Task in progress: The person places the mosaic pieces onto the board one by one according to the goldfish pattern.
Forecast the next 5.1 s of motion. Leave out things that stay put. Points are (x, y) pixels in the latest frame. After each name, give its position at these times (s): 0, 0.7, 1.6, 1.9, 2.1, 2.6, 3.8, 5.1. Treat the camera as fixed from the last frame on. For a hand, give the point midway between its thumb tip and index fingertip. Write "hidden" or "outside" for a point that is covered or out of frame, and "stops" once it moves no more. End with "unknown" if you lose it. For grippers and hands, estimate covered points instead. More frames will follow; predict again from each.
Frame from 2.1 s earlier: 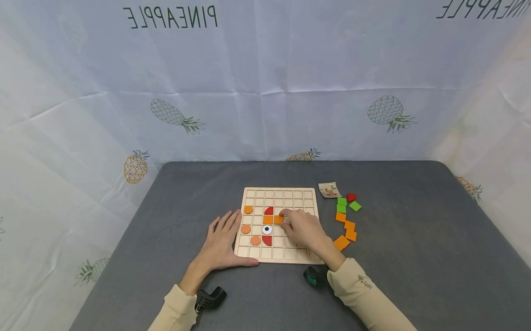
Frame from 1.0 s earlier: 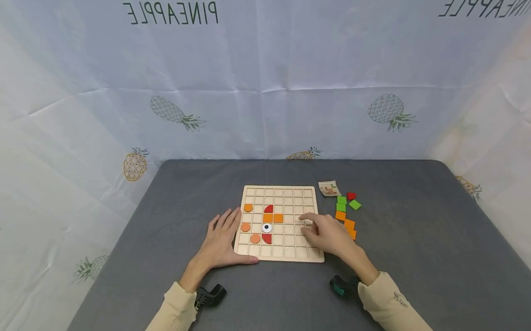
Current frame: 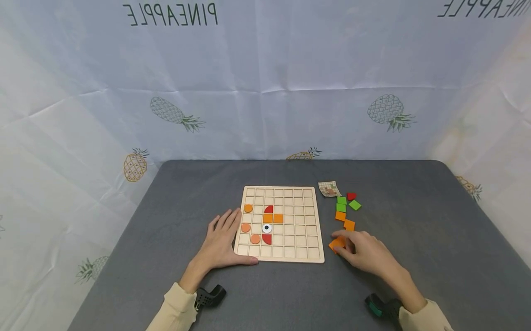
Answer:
orange square tile: (334, 245) (332, 244) (329, 239) (324, 236) (319, 235) (302, 230) (280, 232) (278, 228)
right hand: (334, 247) (333, 250) (331, 246) (326, 243) (321, 241) (304, 236) (279, 237) (276, 232)

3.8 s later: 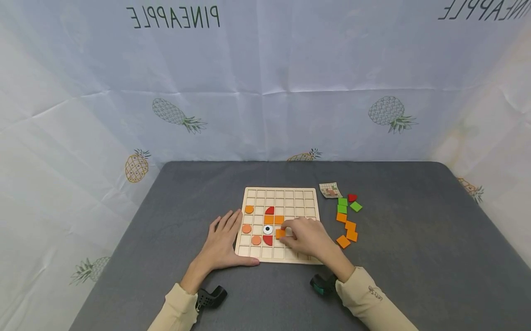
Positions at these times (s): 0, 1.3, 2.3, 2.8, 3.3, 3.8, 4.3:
right hand: (280, 238) (277, 233) (294, 239) (318, 245) (342, 247) stops

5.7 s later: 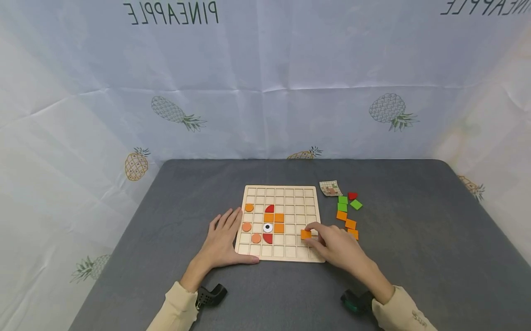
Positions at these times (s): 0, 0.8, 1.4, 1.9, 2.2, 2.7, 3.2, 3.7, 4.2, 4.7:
orange square tile: (306, 234) (282, 237) stops
right hand: (306, 240) (280, 242) (279, 243) (279, 242) (278, 243) (286, 244) (317, 244) (339, 241) (353, 239) (355, 242)

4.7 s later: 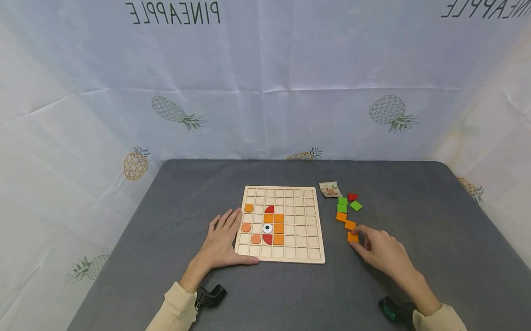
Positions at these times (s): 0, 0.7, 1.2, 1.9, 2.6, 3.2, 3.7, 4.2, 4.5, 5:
orange square tile: (353, 237) (352, 237) (344, 233) (318, 221) (298, 216) (290, 217) stops
right hand: (354, 243) (353, 242) (344, 237) (318, 225) (296, 220) (286, 222) (287, 222) (288, 221) (298, 220) (328, 222)

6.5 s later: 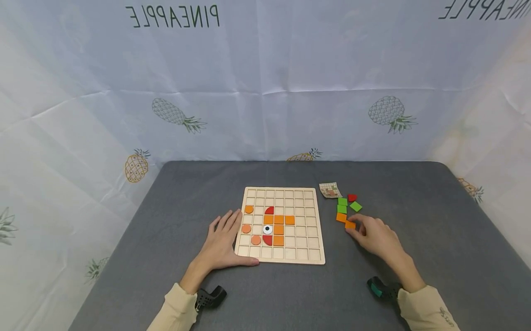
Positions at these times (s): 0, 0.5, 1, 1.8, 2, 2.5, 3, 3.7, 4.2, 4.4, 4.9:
orange square tile: (350, 225) (350, 225) (343, 223) (321, 218) (313, 218) (299, 225) (293, 229) stops
right hand: (350, 230) (349, 229) (343, 226) (320, 222) (311, 222) (295, 230) (289, 233) stops

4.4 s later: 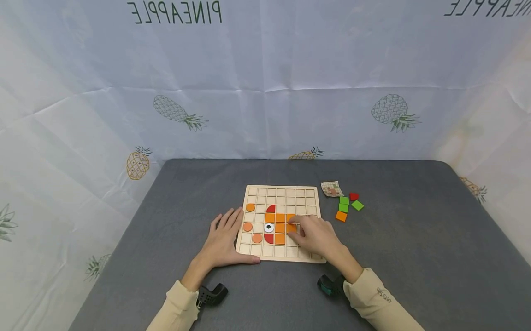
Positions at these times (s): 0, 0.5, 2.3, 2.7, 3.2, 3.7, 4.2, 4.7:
orange square tile: (342, 216) (342, 216) (342, 216) (341, 217) (340, 218) (339, 218) (338, 218) (330, 219)
right hand: (287, 232) (288, 232) (347, 220) (347, 221) (344, 223) (343, 223) (342, 223) (333, 223)

